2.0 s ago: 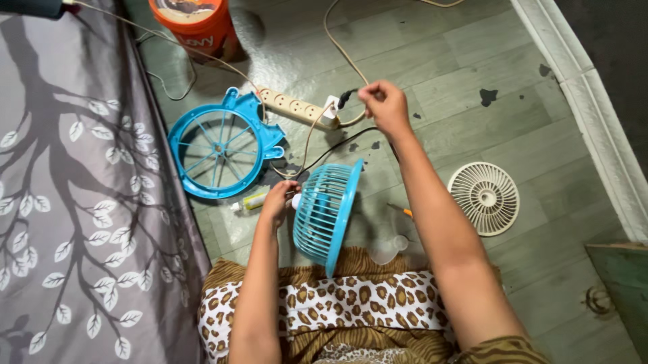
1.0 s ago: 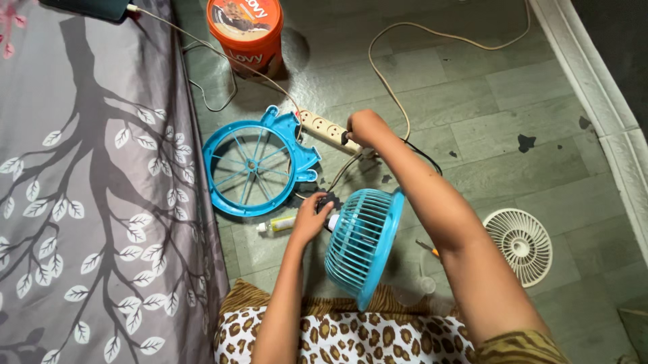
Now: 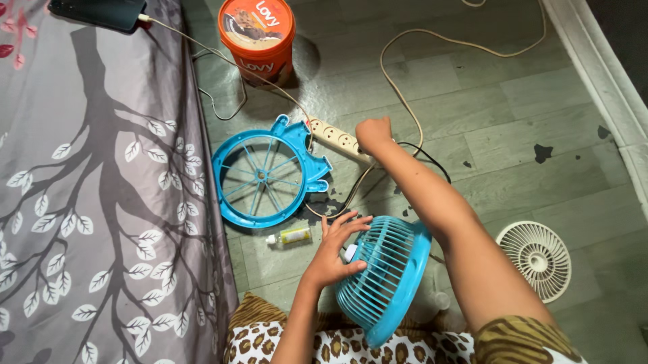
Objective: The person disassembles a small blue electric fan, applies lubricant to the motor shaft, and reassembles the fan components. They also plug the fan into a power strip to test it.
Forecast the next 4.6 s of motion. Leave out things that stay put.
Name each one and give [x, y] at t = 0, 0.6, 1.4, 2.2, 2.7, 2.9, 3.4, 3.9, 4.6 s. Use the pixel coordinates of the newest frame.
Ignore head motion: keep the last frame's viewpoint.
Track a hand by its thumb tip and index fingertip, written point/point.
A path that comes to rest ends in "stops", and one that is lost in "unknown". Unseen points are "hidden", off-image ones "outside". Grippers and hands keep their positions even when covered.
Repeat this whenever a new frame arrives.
blue fan housing with motor: [383, 277] [386, 276] [374, 270] [370, 267] [374, 268] [373, 269] [370, 269] stops
left hand: [369, 269]/[369, 231] [371, 269]/[369, 232] [354, 247]/[348, 229] [328, 225]/[330, 218] [329, 232]/[331, 220] [329, 234]/[331, 221] [327, 231]/[330, 222] [325, 229]/[327, 217] [321, 228]/[323, 218]
right hand: [364, 149]/[366, 140] [362, 150]/[365, 142] [364, 185]/[373, 159] [367, 270]/[369, 235] [366, 270]/[370, 235] [365, 270]/[369, 234] [363, 273]/[368, 235] [364, 272]/[369, 233] [366, 269]/[364, 236]

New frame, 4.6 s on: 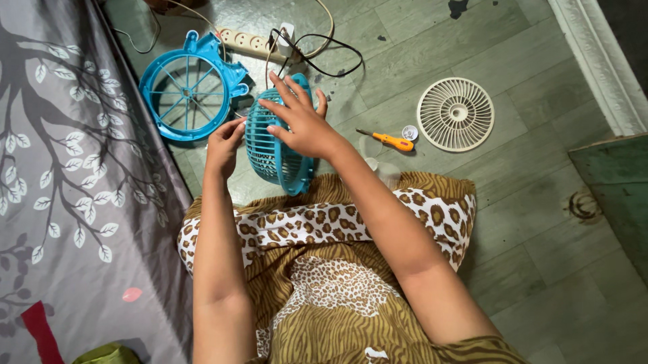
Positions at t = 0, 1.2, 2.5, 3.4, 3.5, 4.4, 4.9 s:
black plug with cord: [271, 42] hidden [279, 66] [256, 79] [261, 82] [330, 109] [330, 109]
left hand: [243, 126]/[247, 120] [287, 168]/[252, 139] [282, 70]/[281, 69] [264, 85]/[255, 76] [270, 86]/[262, 80] [298, 179]/[238, 144] [267, 179]/[236, 150]
right hand: [270, 132]/[261, 104] [328, 84]/[330, 76] [304, 58]/[301, 49] [329, 90]/[328, 80] [328, 93]/[324, 85] [380, 143]/[382, 136] [378, 176]/[374, 164]

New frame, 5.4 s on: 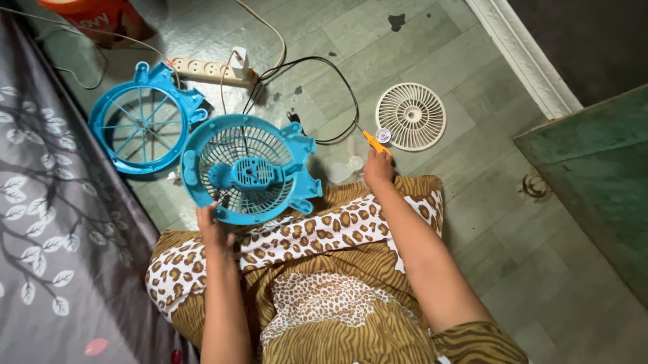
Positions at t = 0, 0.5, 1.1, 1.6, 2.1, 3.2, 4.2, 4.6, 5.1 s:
blue fan housing with motor: [249, 170] [264, 167] [279, 158] [278, 166] [282, 180] [282, 178] [275, 177] [277, 182] [275, 185]
orange-handled screwdriver: [376, 144] [376, 142] [365, 130] [282, 165] [277, 159] [271, 164] [275, 168] hidden hidden
left hand: [214, 204]/[209, 193] [230, 200]/[231, 189] [249, 193]/[237, 178] [241, 192]/[246, 185] [235, 182]/[243, 181] [241, 178]/[225, 170] [293, 172]/[289, 153] [293, 174]/[286, 156] [287, 172]/[282, 158]
right hand: [369, 159]/[371, 153] [386, 155]/[392, 151] [387, 131]/[396, 126] [308, 159]/[312, 149] [305, 162]/[307, 151] [288, 171]/[292, 159] [289, 170]/[290, 155] [285, 173]/[280, 165] [281, 168]/[279, 164]

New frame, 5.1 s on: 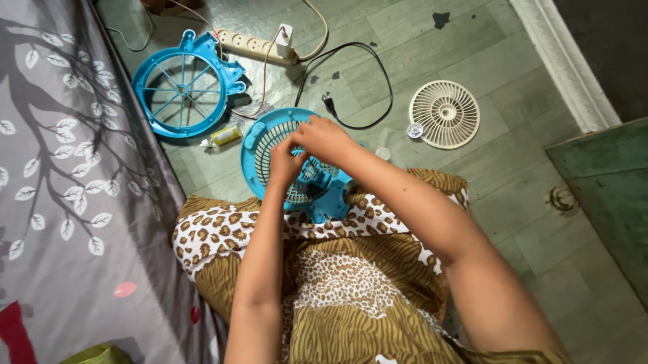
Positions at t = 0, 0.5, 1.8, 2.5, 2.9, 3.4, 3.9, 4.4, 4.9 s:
left hand: [309, 151]/[305, 136] [318, 153]/[316, 127] [312, 152]/[309, 144] [311, 152]/[308, 146] [311, 162]/[311, 151] [313, 164]/[310, 152] [309, 155]/[305, 148] [312, 159]/[309, 154] [310, 152]/[310, 137]
right hand: [304, 145]/[302, 142] [312, 148]/[309, 142] [310, 148]/[309, 144] [307, 143]/[308, 139] [307, 161]/[305, 160] [312, 159]/[305, 155] [305, 154]/[313, 147] [308, 150]/[311, 146] [326, 140]/[331, 118]

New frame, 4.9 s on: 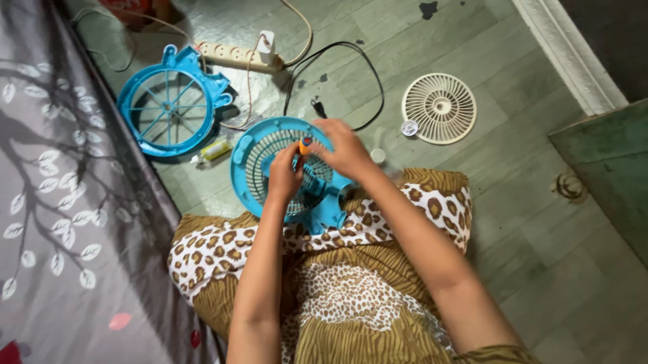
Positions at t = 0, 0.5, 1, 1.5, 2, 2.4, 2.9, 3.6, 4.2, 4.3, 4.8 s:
orange-handled screwdriver: [303, 151] [302, 145] [296, 146] [294, 146] [298, 144] [294, 143] [296, 144] [302, 140] stops
left hand: [303, 159]/[301, 144] [304, 157]/[298, 144] [300, 155]/[293, 140] [300, 159]/[296, 142] [301, 159]/[298, 146] [299, 157]/[295, 145] [299, 158]/[293, 146] [301, 157]/[298, 143] [300, 173]/[300, 164] stops
right hand: [316, 147]/[319, 124] [294, 154]/[303, 133] [296, 154]/[292, 139] [297, 150]/[294, 137] [295, 152]/[293, 132] [296, 151]/[290, 132] [290, 152]/[289, 134] [299, 142]/[299, 123] [297, 143]/[302, 120] [303, 139]/[306, 116] [302, 141]/[303, 122]

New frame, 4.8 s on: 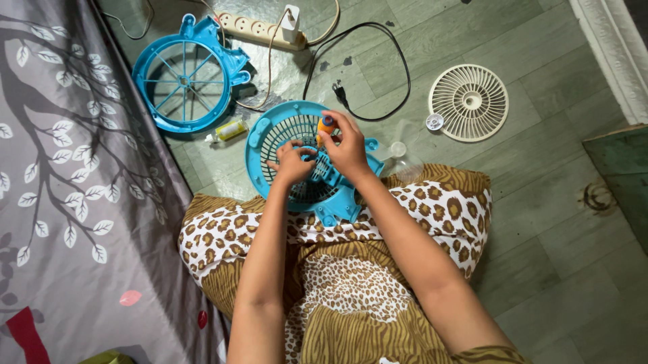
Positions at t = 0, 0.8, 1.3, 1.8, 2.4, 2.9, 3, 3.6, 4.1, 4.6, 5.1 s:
orange-handled screwdriver: [325, 128] [330, 130] [328, 130] [325, 132] [335, 131] [337, 131] [336, 129] [320, 134] [315, 136] [315, 135] [317, 141]
left hand: [316, 165]/[315, 158] [315, 164]/[313, 156] [314, 160]/[313, 154] [314, 157]/[313, 155] [312, 159]/[314, 157] [311, 156]/[312, 150] [312, 156]/[312, 148] [312, 155]/[316, 144] [314, 148]/[311, 130] [326, 145]/[316, 131] [321, 153]/[320, 135]
right hand: [321, 132]/[324, 112] [326, 132]/[335, 114] [323, 136]/[328, 115] [321, 138]/[324, 121] [334, 134]/[339, 116] [338, 132]/[347, 112] [336, 134]/[345, 114] [316, 143]/[314, 121] [309, 144]/[307, 123] [331, 138]/[328, 125] [324, 154]/[322, 149]

